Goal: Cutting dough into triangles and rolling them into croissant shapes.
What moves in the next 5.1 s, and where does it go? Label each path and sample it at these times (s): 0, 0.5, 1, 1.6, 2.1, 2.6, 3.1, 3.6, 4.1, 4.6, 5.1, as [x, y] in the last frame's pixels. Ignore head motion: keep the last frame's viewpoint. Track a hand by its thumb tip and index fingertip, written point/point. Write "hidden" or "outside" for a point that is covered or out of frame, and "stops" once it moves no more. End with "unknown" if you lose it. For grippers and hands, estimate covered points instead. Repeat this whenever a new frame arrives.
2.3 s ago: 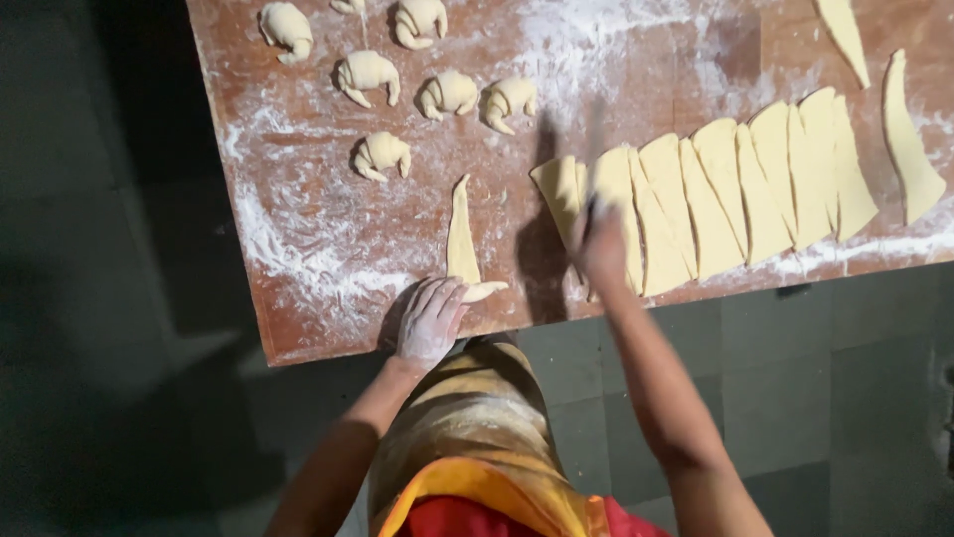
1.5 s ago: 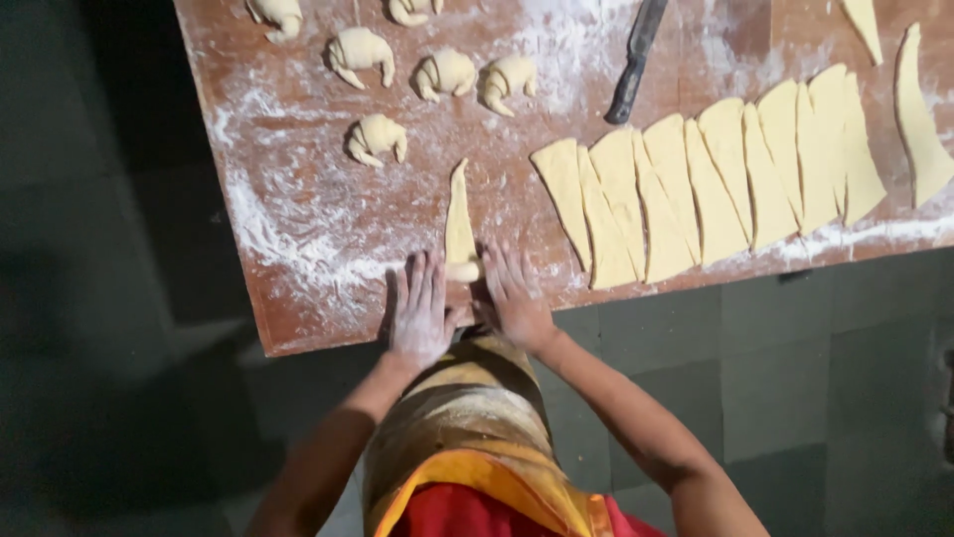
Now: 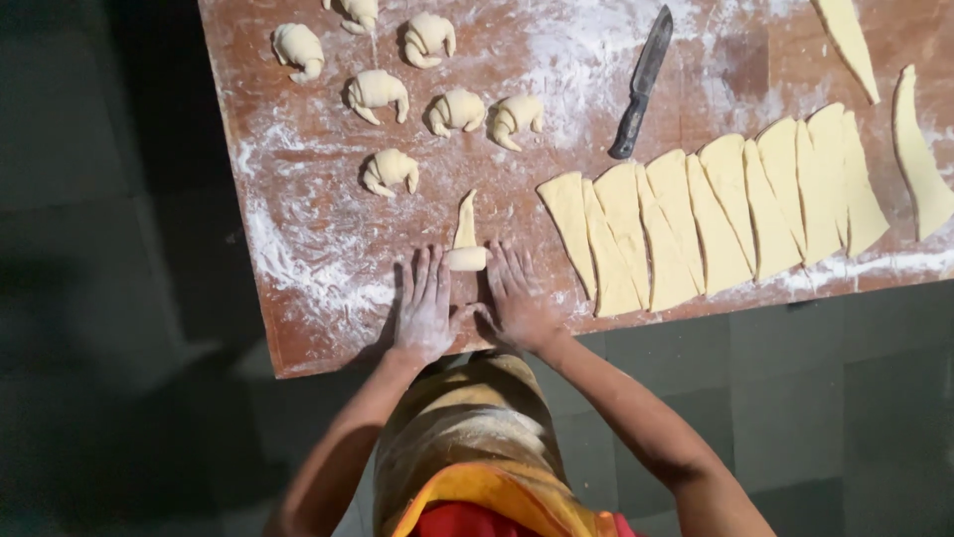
croissant dough piece: [467, 254] [469, 285] [469, 301] [468, 285] [465, 273] [467, 263] [462, 246] [461, 238] [460, 232] [477, 232] [427, 202]
left hand: [470, 305]/[440, 258] [475, 305]/[471, 279] [474, 327]/[458, 290] [475, 332]/[444, 290] [478, 331]/[441, 280] [479, 320]/[445, 271] [460, 278]/[435, 240] [444, 248]/[427, 239] [440, 246]/[420, 229] [467, 244]/[457, 204] [424, 212]/[420, 182]
right hand: [477, 298]/[496, 247] [458, 211]/[464, 201] [501, 259]/[494, 215] [483, 342]/[499, 291] [477, 326]/[493, 274] [478, 318]/[494, 264] [481, 287]/[497, 235] [482, 242]/[485, 228] [479, 253]/[485, 252] [475, 248]/[479, 234] [435, 219]/[440, 210]

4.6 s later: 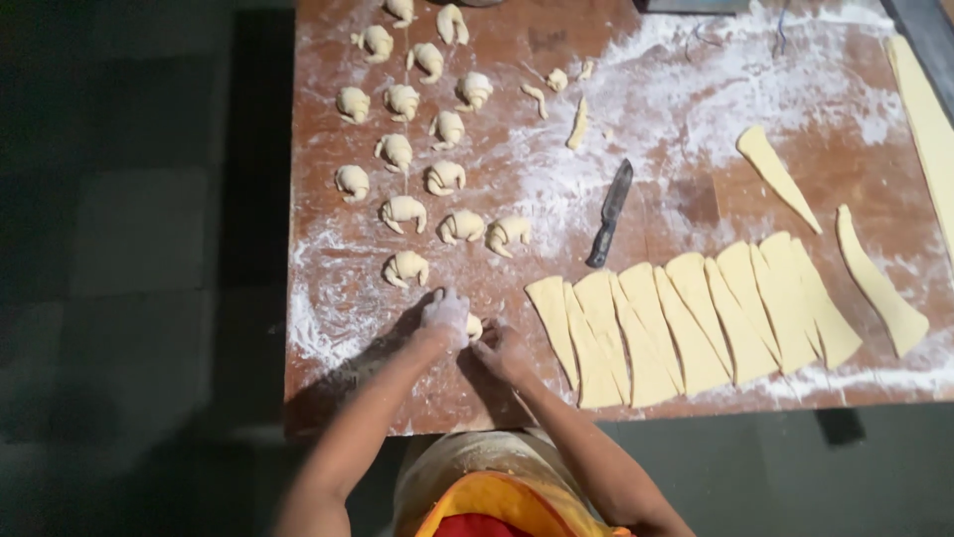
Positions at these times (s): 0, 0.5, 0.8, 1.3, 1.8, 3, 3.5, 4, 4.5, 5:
croissant dough piece: [471, 325] [427, 295] [347, 229] [332, 241] [353, 250] stops
croissant dough piece: [552, 315] [552, 315] [552, 315] [552, 315] [552, 315] [628, 315] [615, 375] [583, 393] [588, 400] [502, 354]
left hand: [466, 339]/[461, 304] [430, 307]/[430, 283] [362, 248]/[366, 230] [360, 271]/[337, 261] [389, 275]/[370, 259] [604, 375]/[610, 349] [493, 385]/[502, 396] [575, 443]/[607, 434] [471, 365]/[476, 375] [455, 261]/[447, 254]
right hand: [472, 342]/[477, 330] [440, 315]/[446, 309] [365, 249]/[370, 249] [363, 263]/[365, 263] [435, 347]/[435, 343] [582, 361]/[582, 326] [701, 352]/[712, 345] [578, 413]/[590, 384] [673, 408]/[678, 401] [567, 402]/[575, 400]

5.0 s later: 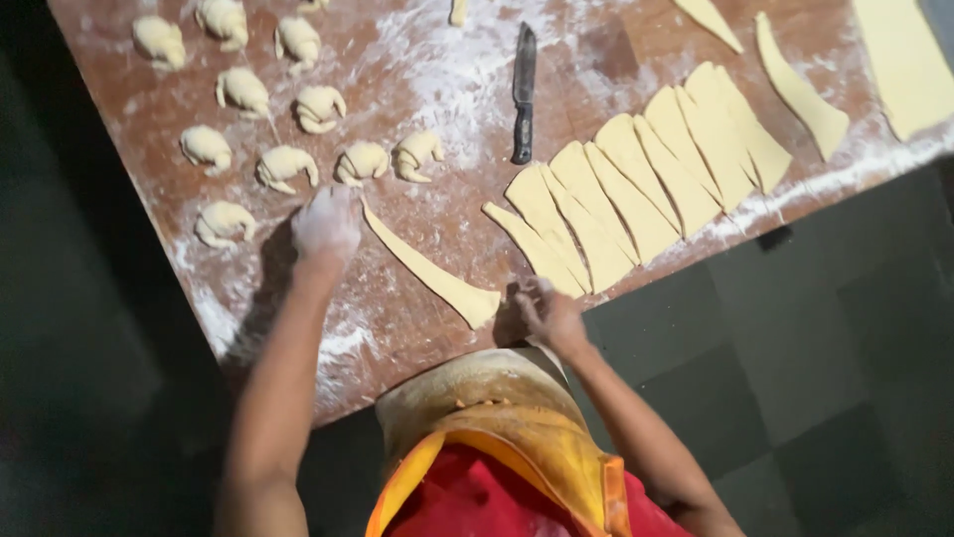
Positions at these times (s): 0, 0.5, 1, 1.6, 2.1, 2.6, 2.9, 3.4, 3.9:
black-handled knife: [523, 94] [525, 110] [591, 173] [480, 60] [549, 173] [503, 329] [517, 337] [557, 195] [586, 213]
croissant dough piece: [443, 279] [446, 301] [487, 317] [487, 317] [487, 317] [487, 317] [435, 285] [449, 294] [446, 285]
small dough scrap: [458, 13] [458, 13] [458, 13] [446, 68] [429, 239] [429, 321] [453, 311] hidden hidden
left hand: [357, 203]/[346, 197] [501, 343]/[483, 322] [459, 36]/[435, 7] [453, 62]/[448, 51] [425, 234]/[426, 226] [438, 321]/[430, 311] [456, 309]/[441, 304] [491, 319]/[473, 313] [480, 336]/[476, 314]
right hand: [518, 302]/[526, 296] [513, 148]/[532, 144] [592, 196]/[586, 193] [513, 84]/[495, 63] [576, 211]/[573, 204] [545, 347]/[537, 327] [556, 351]/[552, 330] [572, 195]/[580, 191] [501, 318]/[478, 303]

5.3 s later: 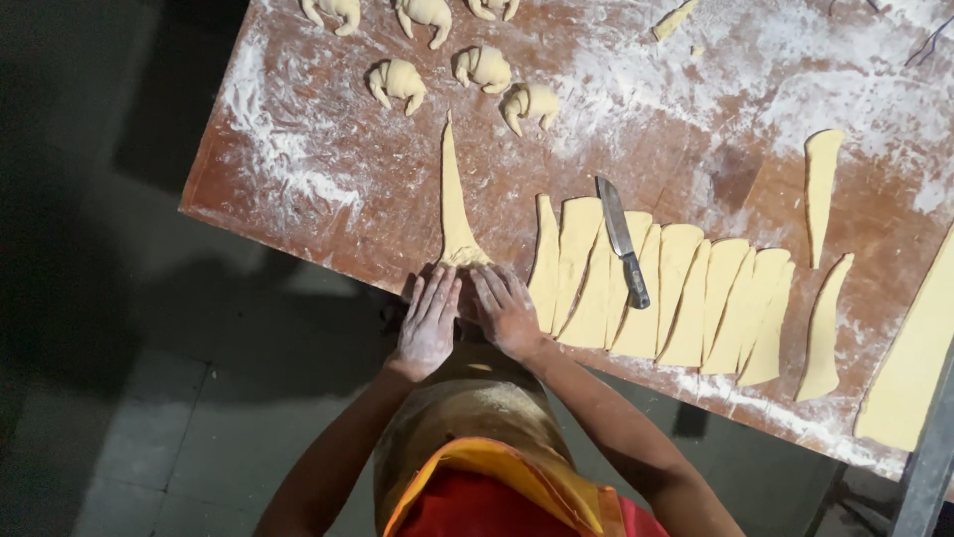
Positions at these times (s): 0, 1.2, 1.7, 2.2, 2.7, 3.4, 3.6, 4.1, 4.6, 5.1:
croissant dough piece: [456, 221] [450, 238] [451, 218] [447, 233] [449, 227] [439, 233] [438, 225] [444, 222] [450, 217] [459, 234]
left hand: [452, 309]/[456, 278] [450, 299]/[455, 287] [467, 307]/[449, 268] [464, 308]/[437, 265] [468, 299]/[432, 255] [452, 283]/[411, 236] [452, 290]/[417, 242] [456, 279]/[422, 227] [458, 275]/[425, 224] [469, 255]/[463, 229]
right hand: [476, 302]/[475, 271] [473, 297]/[466, 282] [464, 311]/[467, 264] [462, 310]/[476, 264] [459, 294]/[476, 247] [452, 280]/[473, 226] [451, 294]/[463, 238] [457, 281]/[473, 227] [459, 268]/[477, 214] [457, 195]/[461, 169]

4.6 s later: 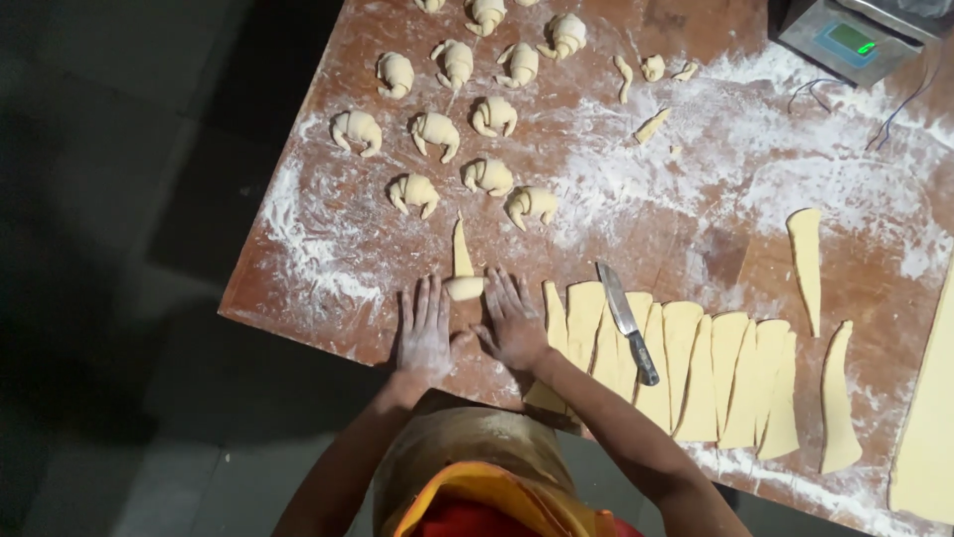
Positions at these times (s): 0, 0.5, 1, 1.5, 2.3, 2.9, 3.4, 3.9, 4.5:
croissant dough piece: [464, 280] [471, 296] [474, 341] [469, 331] [467, 324] [470, 326] [468, 364] [475, 371] [482, 376]
left hand: [471, 334]/[440, 287] [482, 315]/[476, 291] [483, 363]/[486, 351] [465, 384]/[445, 346] [469, 365]/[435, 318] [469, 353]/[442, 311] [476, 392]/[469, 365] [474, 398]/[481, 379] [483, 390]/[478, 366]
right hand: [472, 328]/[488, 277] [470, 260]/[473, 237] [449, 256]/[449, 232] [490, 390]/[498, 343] [475, 356]/[498, 306] [490, 357]/[500, 312] [483, 387]/[475, 358] [450, 331]/[459, 310] [459, 300]/[465, 279]

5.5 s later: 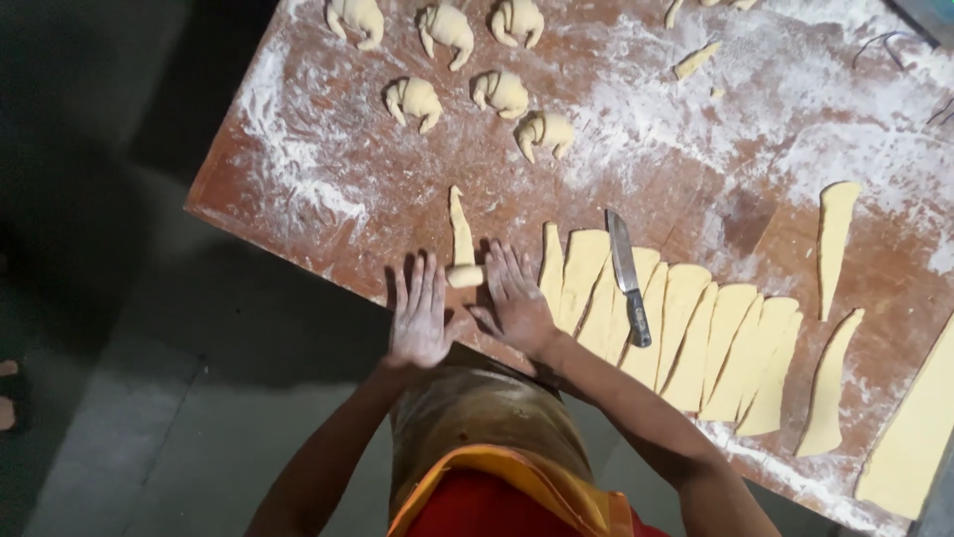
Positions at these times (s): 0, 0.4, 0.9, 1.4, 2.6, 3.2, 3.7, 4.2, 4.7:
croissant dough piece: [465, 270] [463, 251] [458, 243] [461, 255] [452, 250] [449, 227] [443, 217] [443, 204] [450, 196]
left hand: [470, 318]/[438, 268] [474, 293]/[434, 243] [470, 280]/[429, 231] [467, 280]/[455, 245] [457, 296]/[424, 253] [465, 287]/[425, 236] [434, 243]/[409, 212] [433, 222]/[407, 212] [448, 210]/[440, 177]
right hand: [471, 313]/[492, 257] [465, 293]/[488, 238] [460, 276]/[485, 221] [463, 223]/[471, 196] [467, 301]/[483, 242] [459, 281]/[475, 222] [470, 240]/[478, 200] [456, 225]/[468, 204] [455, 218]/[470, 215]

